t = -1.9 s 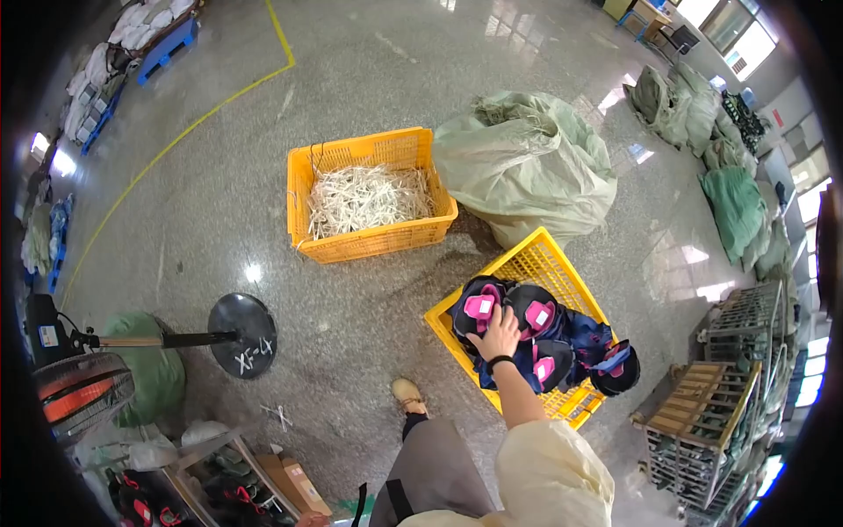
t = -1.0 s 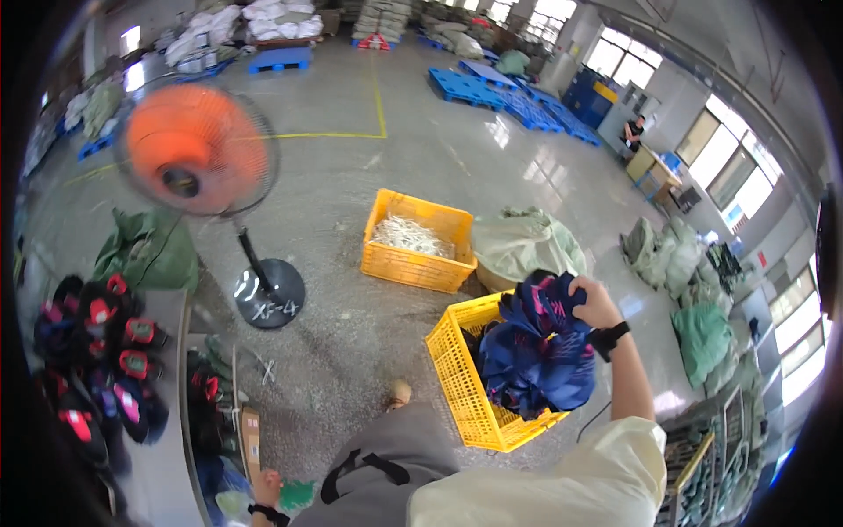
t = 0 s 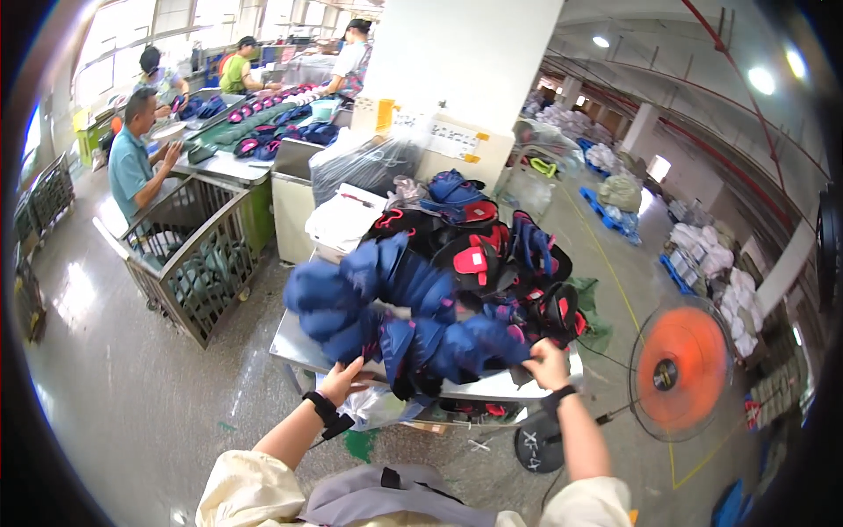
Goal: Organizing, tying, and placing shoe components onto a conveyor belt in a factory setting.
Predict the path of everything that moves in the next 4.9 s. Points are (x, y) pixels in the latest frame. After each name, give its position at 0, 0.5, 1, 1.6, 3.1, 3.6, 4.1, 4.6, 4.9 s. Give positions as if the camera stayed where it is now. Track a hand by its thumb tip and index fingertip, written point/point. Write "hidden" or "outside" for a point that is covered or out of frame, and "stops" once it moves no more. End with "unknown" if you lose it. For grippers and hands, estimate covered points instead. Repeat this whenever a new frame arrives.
strung bundle of blue shoe uppers: (382, 316) (373, 327) (369, 317) (379, 302) (380, 298) (373, 299) (383, 299) (393, 302) (386, 300)
single blue shoe upper with pink tongue: (498, 341) (502, 341) (491, 316) (482, 327) (541, 309) stops
left hand: (363, 362)/(359, 356) (379, 369)/(357, 369) (307, 360)/(293, 354) (310, 334)/(301, 301) (373, 271)/(380, 263) (375, 263)/(376, 261) (355, 273)/(353, 268) (404, 289)/(401, 286) (391, 289)/(385, 288)
right hand: (530, 360)/(538, 355) (392, 404)/(410, 375) (469, 366)/(469, 364) (484, 355)/(494, 337) (544, 313)/(556, 302) (386, 279)/(383, 263) (426, 296)/(431, 286) (437, 306)/(436, 300) (422, 297)/(427, 286)

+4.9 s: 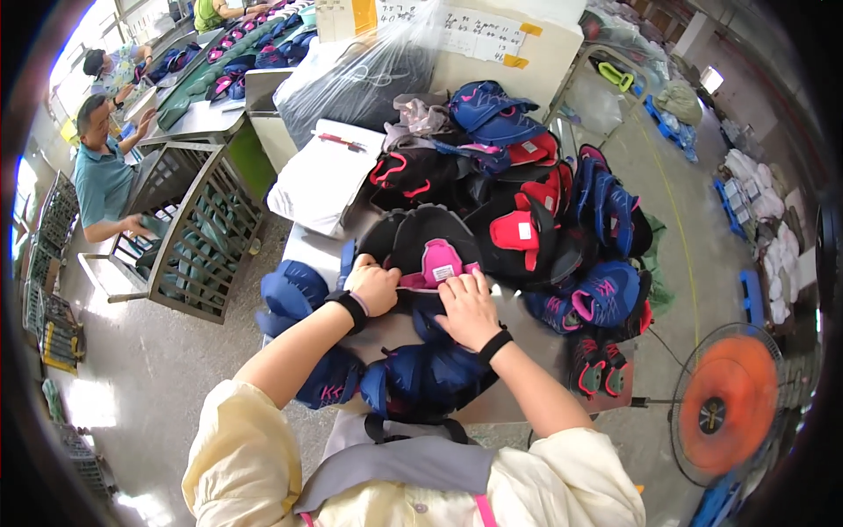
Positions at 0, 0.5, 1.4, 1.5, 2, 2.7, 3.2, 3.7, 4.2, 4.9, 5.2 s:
strung bundle of blue shoe uppers: (385, 316) (370, 338) (372, 338) (374, 337) (375, 337) (372, 340) (371, 341) (387, 330) stops
black shoe with red collar trim: (411, 175) (411, 175) (411, 175) (411, 175) (411, 175) (411, 175) (410, 173) (400, 171) (429, 166) (412, 173) (434, 166)
left hand: (392, 292)/(384, 289) (347, 302)/(343, 303) (356, 310)/(354, 309) (358, 312)/(356, 310) (364, 312)/(371, 309) (377, 311)/(382, 316) (381, 302)/(382, 308) (373, 263)/(371, 253) (336, 224)/(338, 208) (336, 231)/(338, 212) (339, 238)/(338, 209)
right hand: (436, 309)/(444, 290) (377, 327)/(375, 305) (384, 289)/(374, 286) (378, 262)/(372, 261) (401, 253)/(408, 233) (402, 228)/(400, 210) (426, 186)/(418, 184) (397, 190)/(380, 185) (459, 168)/(434, 155) (419, 190)/(405, 183) (421, 201)/(412, 187)

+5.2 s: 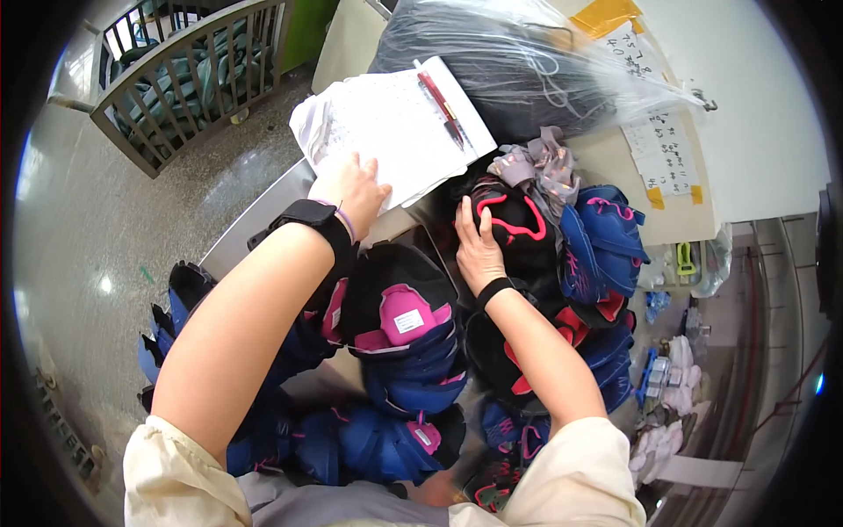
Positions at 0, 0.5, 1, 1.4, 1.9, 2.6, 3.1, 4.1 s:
black shoe with red collar trim: (511, 221) (530, 201) (553, 200) (553, 196) (529, 213) (494, 213) stops
black shoe upper with red tongue: (507, 356) (507, 356) (507, 356) (507, 356) (507, 356) (515, 368) (496, 389) (506, 397)
black shoe with red laces: hidden hidden hidden hidden hidden (578, 393) (571, 358) (555, 296)
left hand: (356, 227)/(381, 186) (368, 199)/(379, 188) (367, 199)/(378, 192) (353, 204)/(379, 187) (368, 220)/(392, 201) (375, 217)/(389, 199) (471, 327)/(489, 297) (485, 328)/(484, 314)
right hand: (470, 245)/(471, 222) (533, 253)/(539, 240) (561, 246)/(573, 238) (560, 243)/(572, 235) (501, 258)/(493, 241) (521, 383)/(533, 369) (508, 338)/(534, 321) (566, 325)/(566, 321)

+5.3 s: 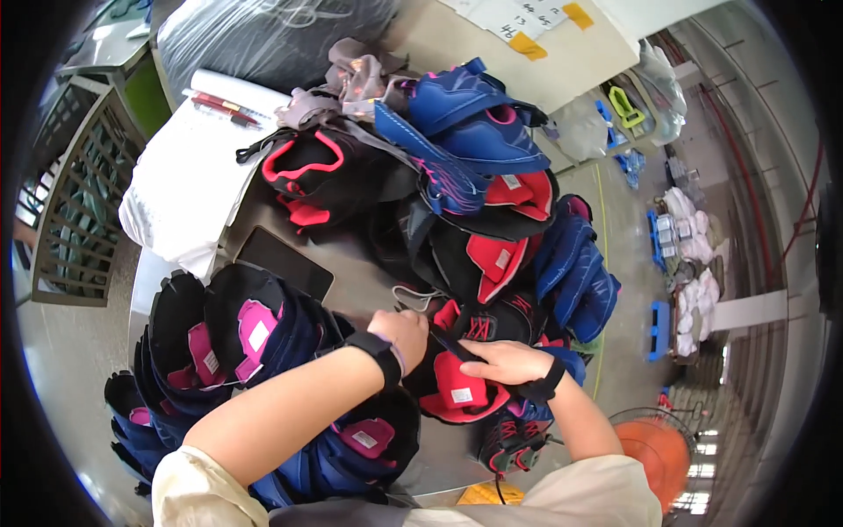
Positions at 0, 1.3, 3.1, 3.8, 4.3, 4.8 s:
black shoe upper with red tongue: (454, 382) (454, 421) (453, 411) (502, 413) (527, 355) (533, 276)
black shoe with red laces: (498, 320) (482, 354) (481, 346) stops
small black thread snips: hidden hidden (432, 311) (547, 450) (484, 490) (445, 495)
left hand: (412, 341)/(414, 320) (415, 395)/(414, 388) (410, 379)/(409, 373) (449, 308)/(440, 295) (436, 251)/(431, 245) (434, 267)/(433, 257)
right hand: (466, 361)/(461, 338) (449, 323)/(456, 284) (429, 322)/(432, 317) (538, 458)/(538, 461) (476, 501)/(477, 502) (438, 505)/(437, 503)

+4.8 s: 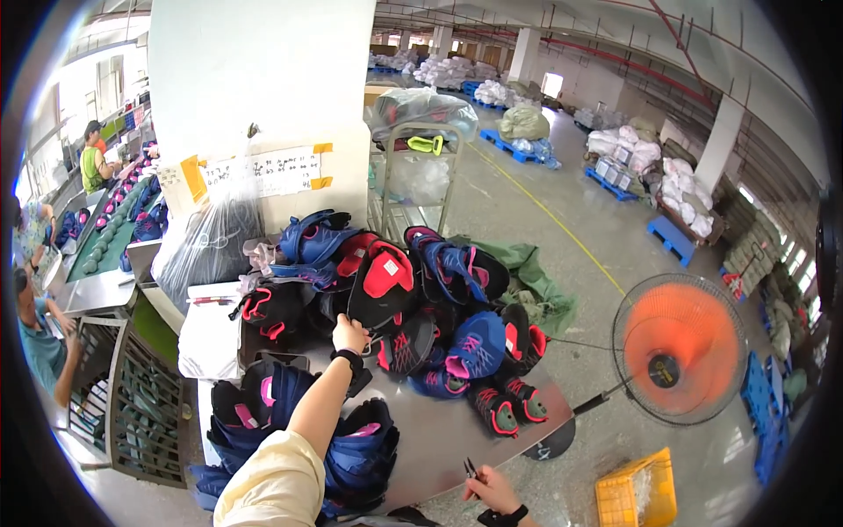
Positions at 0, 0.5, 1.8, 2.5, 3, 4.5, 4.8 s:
small black thread snips: (470, 470) (428, 464) (335, 468) (412, 454) (406, 474) (339, 495) (343, 495)
left hand: (356, 322)/(354, 318) (359, 357)/(360, 347) (288, 526)/(274, 502) (286, 510)/(293, 496) (306, 501)/(311, 490) (320, 494)/(317, 494) (317, 491)/(316, 489)
right hand: (469, 481)/(471, 482) (429, 474)/(429, 473) (345, 466)/(332, 462) (410, 465)/(416, 456) (410, 483)/(414, 475) (334, 484)/(331, 499) (336, 484)/(333, 499)

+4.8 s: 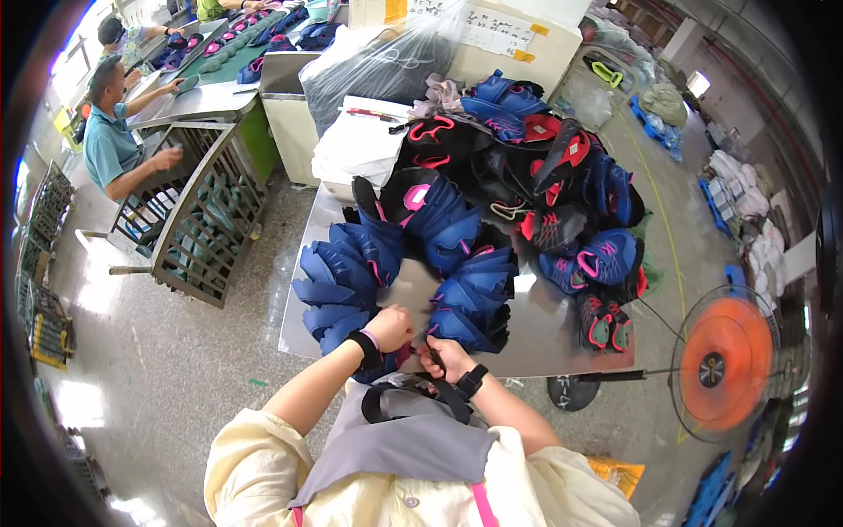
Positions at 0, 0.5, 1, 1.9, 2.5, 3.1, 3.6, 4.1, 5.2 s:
strung bundle of blue shoe uppers: (404, 279) (408, 275) (411, 273) (409, 267) (412, 263) (415, 258) (416, 265) (422, 265) (423, 288)
small black thread snips: (431, 349) (428, 341) (444, 344) (425, 326) (426, 323) (455, 323) (438, 324) (429, 314) (419, 326)
left hand: (409, 336)/(407, 334) (412, 340)/(411, 339) (407, 340)/(404, 340) (378, 346)/(395, 323) (401, 367)/(400, 325) (407, 341)/(412, 319) (406, 359)/(407, 331) (410, 243)/(405, 241) (397, 247)/(393, 257)
right hand: (429, 335)/(419, 350) (429, 332)/(423, 347) (439, 348)/(443, 359) (413, 322)/(408, 331) (417, 325)/(416, 337) (439, 337)/(452, 346) (429, 340)/(432, 352) (420, 318)/(420, 326) (412, 332)/(413, 340)

